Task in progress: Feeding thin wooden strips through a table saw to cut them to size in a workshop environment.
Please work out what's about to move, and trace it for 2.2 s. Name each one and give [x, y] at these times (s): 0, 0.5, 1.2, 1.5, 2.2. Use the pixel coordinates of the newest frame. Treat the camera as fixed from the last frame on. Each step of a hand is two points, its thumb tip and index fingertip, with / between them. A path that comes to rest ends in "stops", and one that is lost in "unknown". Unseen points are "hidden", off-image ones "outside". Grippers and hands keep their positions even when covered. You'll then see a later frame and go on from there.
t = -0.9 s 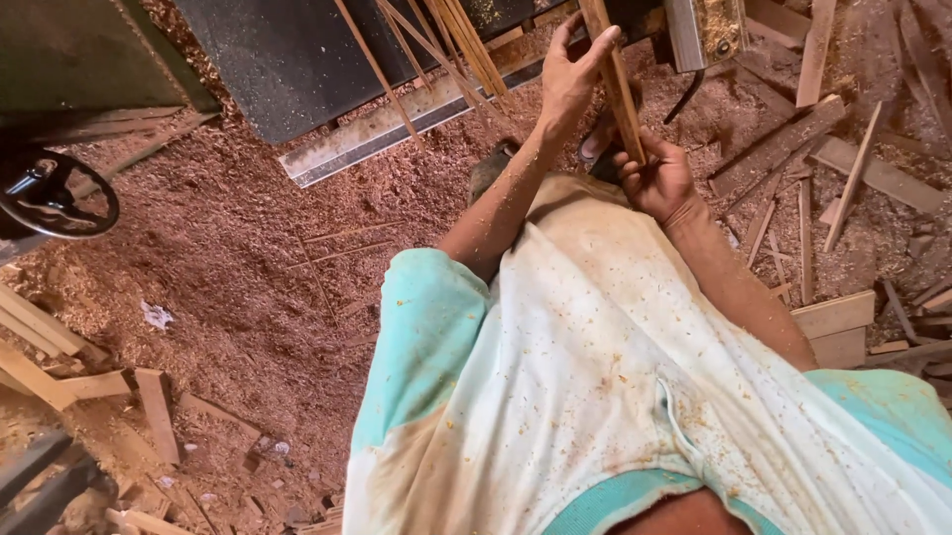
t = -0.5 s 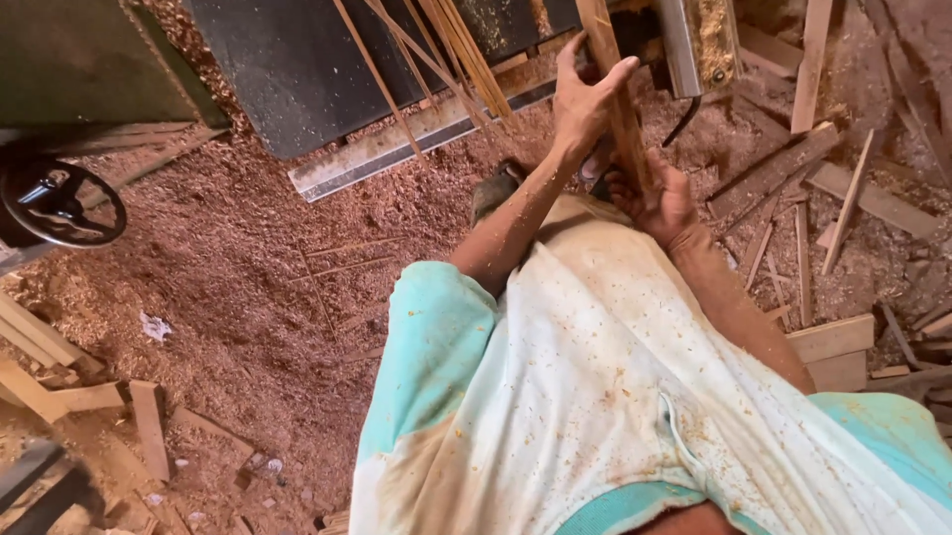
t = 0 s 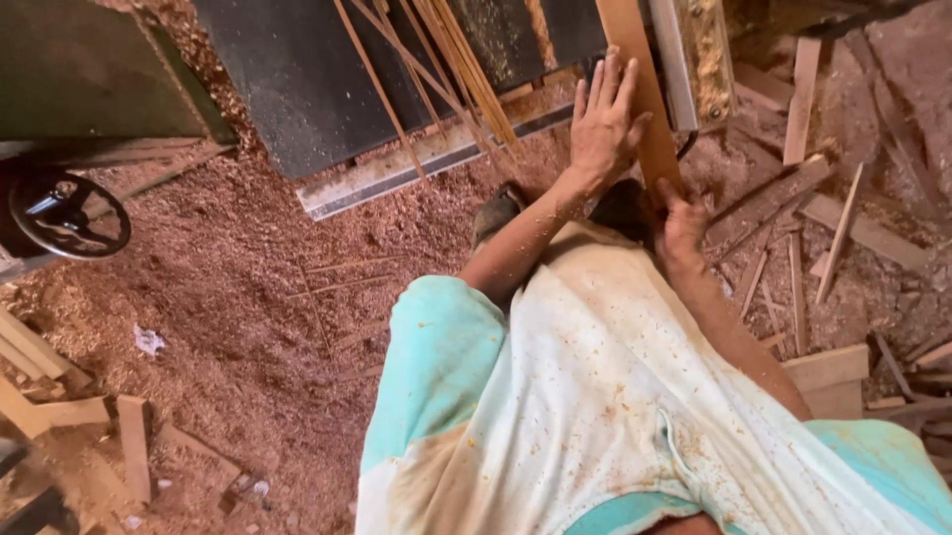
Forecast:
flat wooden plank: [640, 92] [651, 46] outside outside outside
left hand: [651, 109]/[634, 56] [649, 19]/outside outside [635, 1]/outside outside
right hand: [660, 177]/[670, 171] [652, 115]/[642, 111] [617, 90]/[625, 29] [652, 67]/[627, 21] [648, 42]/outside

